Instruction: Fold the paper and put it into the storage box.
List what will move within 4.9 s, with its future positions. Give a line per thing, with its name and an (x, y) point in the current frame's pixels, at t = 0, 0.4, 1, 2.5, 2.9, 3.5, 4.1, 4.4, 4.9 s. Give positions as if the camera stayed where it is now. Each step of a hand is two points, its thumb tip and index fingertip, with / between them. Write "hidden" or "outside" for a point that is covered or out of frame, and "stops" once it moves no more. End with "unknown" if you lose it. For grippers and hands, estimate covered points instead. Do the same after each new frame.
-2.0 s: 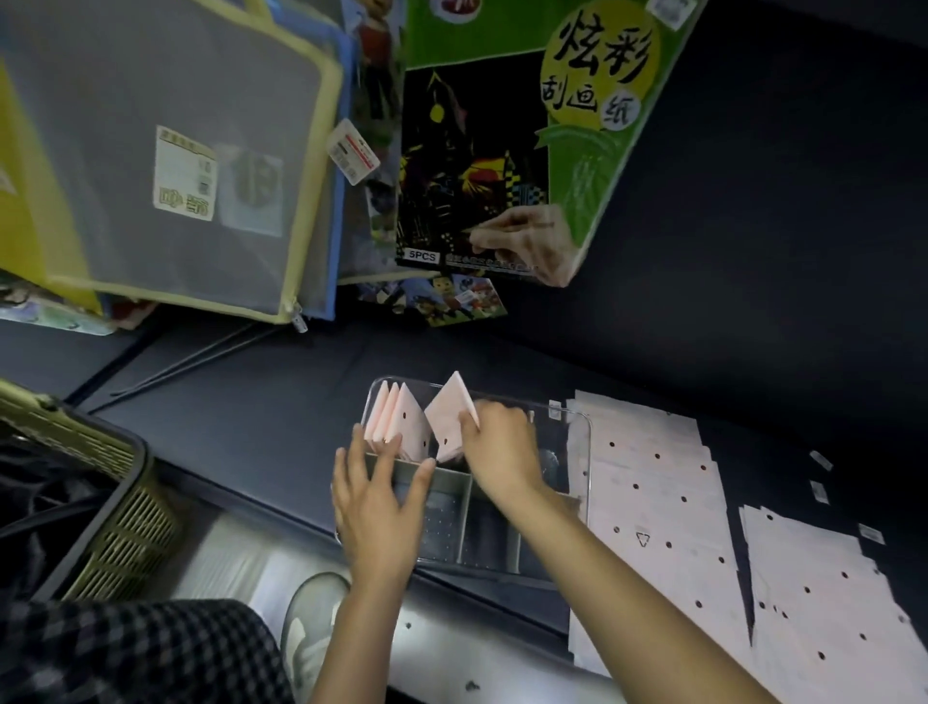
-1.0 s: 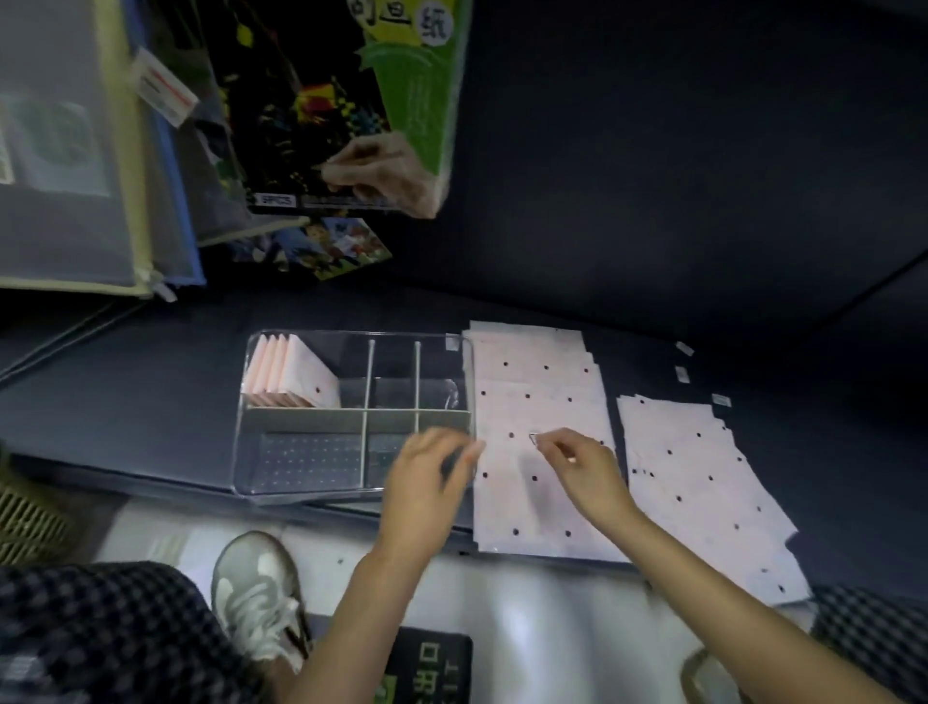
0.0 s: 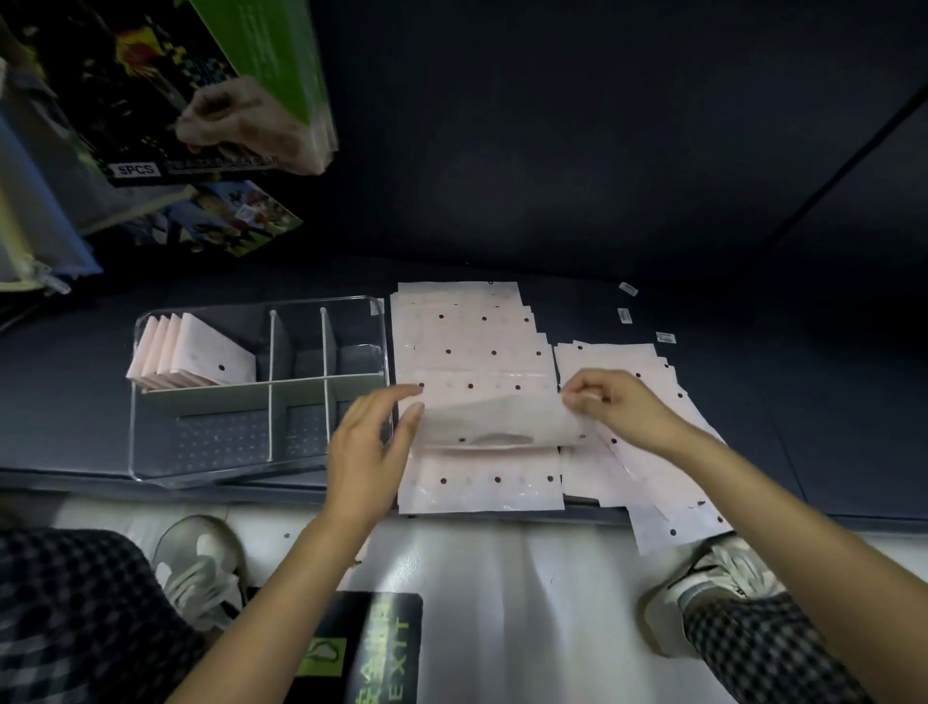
pink dotted paper: (496, 422) (489, 380) (490, 377) (487, 446) (483, 454) (482, 454) (478, 462) (477, 469) (478, 448)
left hand: (419, 402)/(421, 391) (475, 418)/(472, 383) (475, 413)/(465, 381) (468, 480)/(449, 421) (462, 476)/(441, 421) (472, 453)/(469, 432) (462, 479)/(456, 483) (459, 506)/(461, 484) (455, 460)/(452, 461)
right hand: (562, 397)/(560, 403) (537, 324)/(532, 329) (527, 370)/(524, 368) (522, 470)/(523, 424) (505, 445)/(503, 425) (497, 432)/(500, 436) (502, 483)/(503, 484) (492, 497)/(498, 484) (491, 478)/(481, 456)

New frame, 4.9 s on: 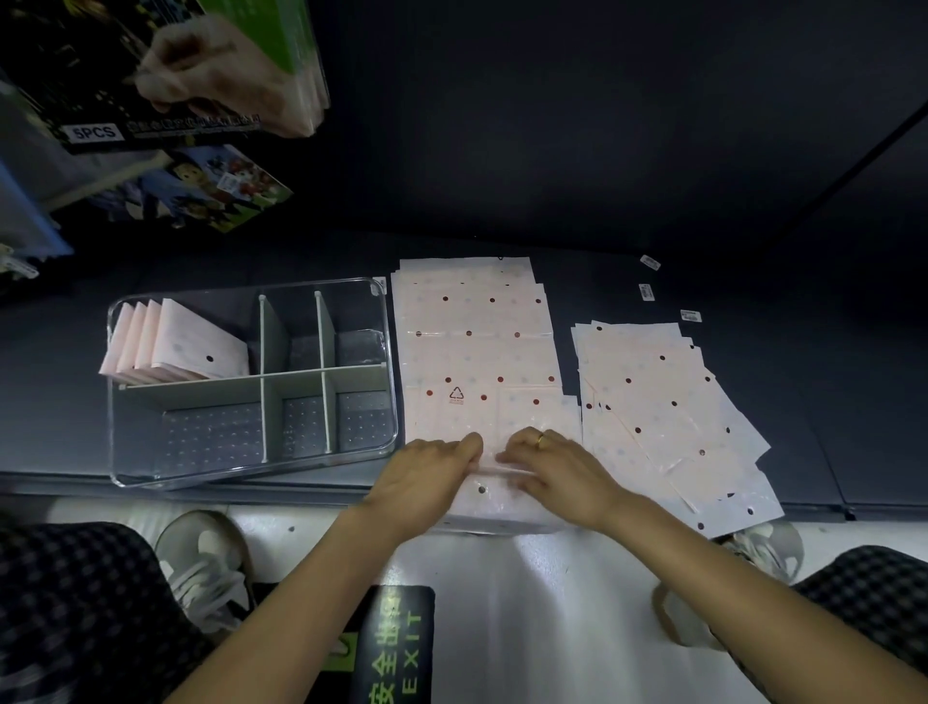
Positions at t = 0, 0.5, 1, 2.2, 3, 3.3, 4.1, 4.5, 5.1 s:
pink dotted paper: (493, 443) (505, 420) (503, 416) (519, 388) (496, 450) (501, 447) (467, 507) (425, 533) (339, 379)
pink dotted paper: (523, 476) (523, 476) (523, 476) (472, 507) hidden hidden hidden hidden hidden
left hand: (468, 456)/(466, 457) (487, 458)/(492, 419) (507, 506)/(502, 429) (482, 490)/(472, 464) (453, 410)/(490, 430) (448, 437)/(456, 431) (430, 404)/(454, 428) (461, 446)/(469, 464) (301, 398)/(297, 388)
right hand: (507, 473)/(495, 449) (508, 413)/(517, 420) (543, 382)/(557, 376) (537, 379)/(538, 391) (501, 436)/(488, 422) (508, 437)/(501, 425) (523, 441)/(492, 472) (455, 469)/(520, 504) (386, 370)/(376, 389)

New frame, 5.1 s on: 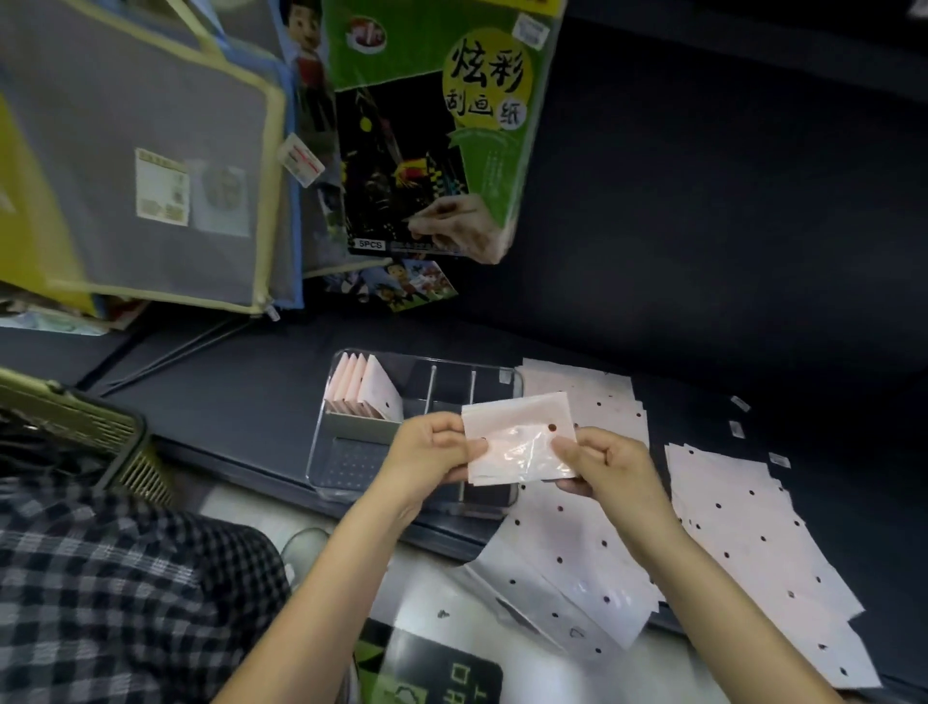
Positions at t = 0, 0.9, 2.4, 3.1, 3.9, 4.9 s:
pink dotted paper: (519, 438) (379, 378) (393, 394) stops
pink dotted paper: (566, 559) (566, 559) (559, 551) (582, 548) (601, 539) (574, 537)
left hand: (486, 447)/(485, 438) (377, 418)/(383, 422) (525, 630)/(536, 564) (551, 612)/(564, 539) (571, 503)/(580, 485) (561, 646)/(575, 572)
right hand: (556, 439)/(543, 452) (370, 380)/(384, 393) (632, 537)/(642, 526) (650, 480)/(666, 454) (671, 548)/(686, 551) (587, 614)/(582, 565)

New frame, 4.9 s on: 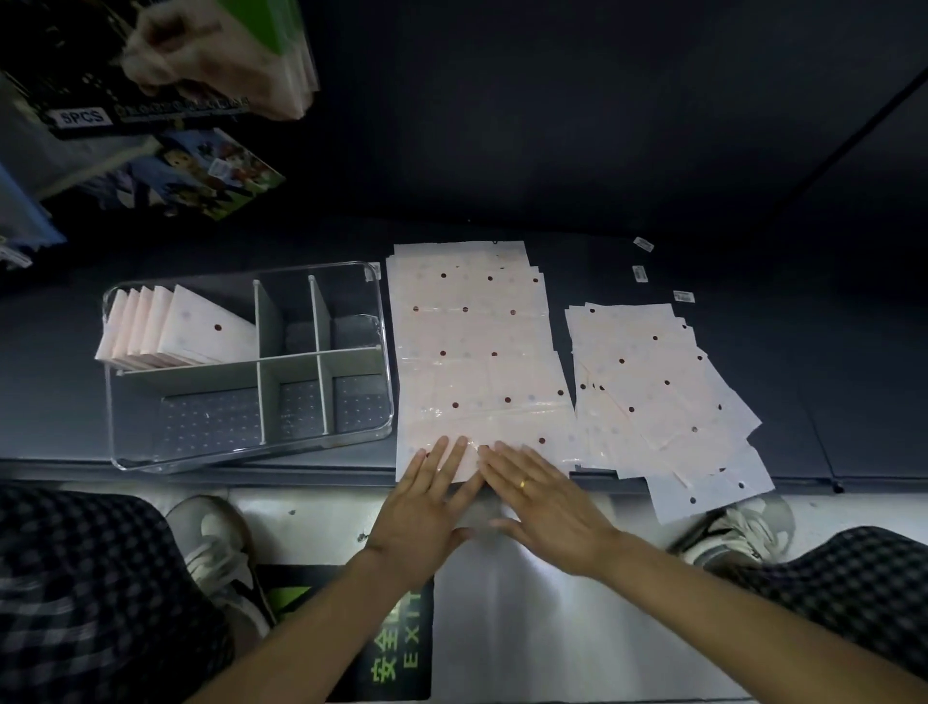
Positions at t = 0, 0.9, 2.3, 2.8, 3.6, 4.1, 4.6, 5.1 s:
pink dotted paper: (490, 428) (484, 430) (477, 438) (505, 395) (413, 446) (331, 445) (265, 336) (220, 300)
left hand: (474, 547)/(480, 471) (432, 511)/(432, 501) (473, 530)/(477, 459) (472, 410)/(472, 405) (335, 354)/(362, 340) (341, 358)/(353, 374) (224, 342)/(224, 337) (220, 353)/(207, 337)
right hand: (491, 513)/(486, 462) (522, 475)/(527, 466) (476, 433)/(480, 406) (497, 388)/(493, 376) (465, 382)/(434, 388) (352, 371)/(314, 357) (296, 305)/(281, 320) (236, 276)/(247, 288)

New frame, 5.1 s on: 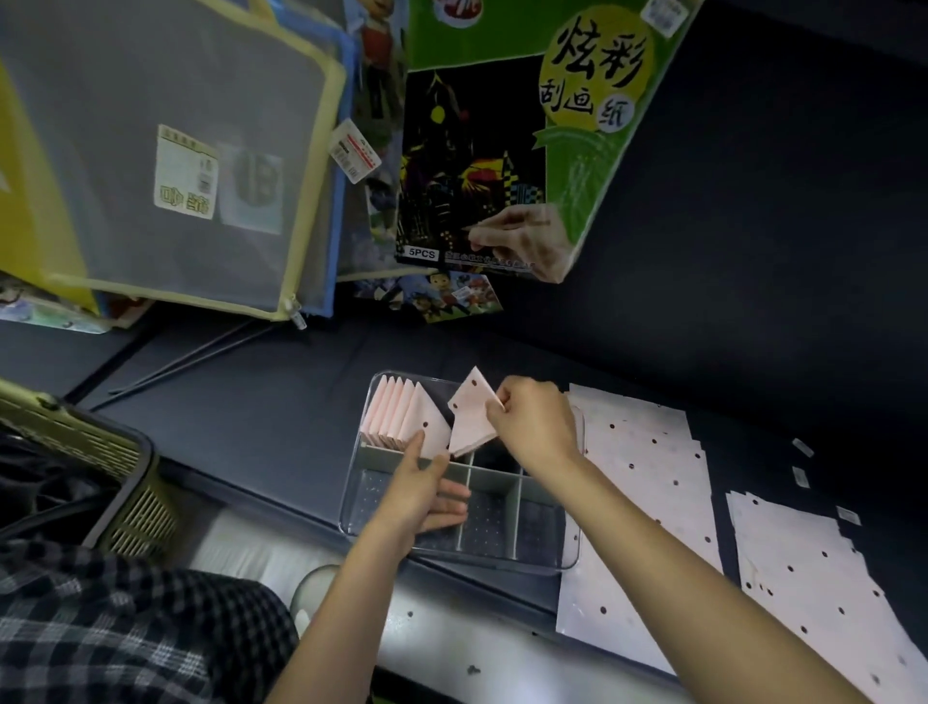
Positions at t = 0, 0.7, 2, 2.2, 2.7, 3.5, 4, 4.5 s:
pink dotted paper: (473, 412) (417, 415) (440, 422) stops
pink dotted paper: (624, 559) (624, 559) (634, 576) (668, 611) (635, 557) (631, 566) (620, 563) (624, 582)
left hand: (446, 451)/(425, 430) (434, 456)/(442, 448) (602, 656)/(611, 631) (661, 628)/(658, 619) (674, 656)/(676, 588) (609, 679)/(607, 589) (616, 648)/(603, 581) (635, 631)/(648, 615)
right hand: (495, 398)/(500, 410) (414, 394)/(413, 420) (727, 677)/(715, 682) (788, 655)/(794, 669) (720, 515)/(714, 505) outside/(728, 640) (674, 639)/(681, 641) (705, 619)/(703, 622)

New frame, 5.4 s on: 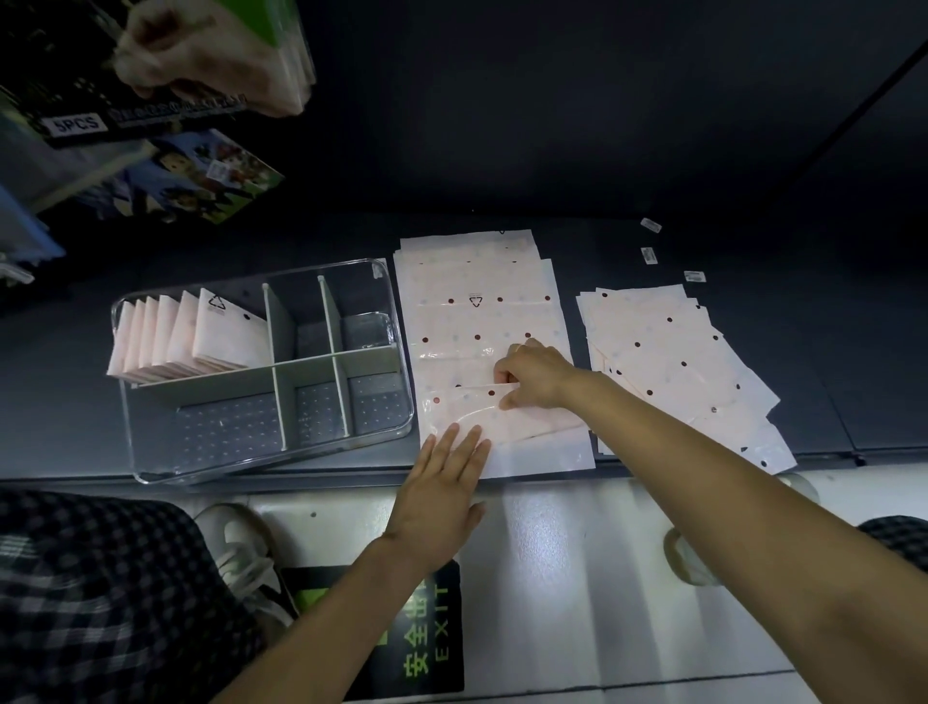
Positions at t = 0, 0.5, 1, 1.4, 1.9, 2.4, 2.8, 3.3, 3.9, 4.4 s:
pink dotted paper: (502, 414) (500, 407) (419, 403) (417, 381) (382, 384) (311, 326) (263, 295) (242, 328) stops
left hand: (488, 492)/(486, 428) (481, 419)/(489, 417) (392, 404)/(412, 398) (350, 397)/(361, 386) (339, 342)/(348, 341) (273, 347)/(264, 331) (242, 367)/(226, 346) (241, 374)/(246, 369) (242, 363)/(232, 332) (469, 512)/(467, 447)
right hand: (497, 400)/(501, 385) (497, 397)/(512, 382) (427, 406)/(417, 400) (435, 378)/(426, 379) (428, 320)/(381, 316) (324, 308)/(314, 317) (263, 277)/(271, 292) (190, 299)/(231, 323) (247, 297)/(257, 286) (556, 507)/(538, 443)

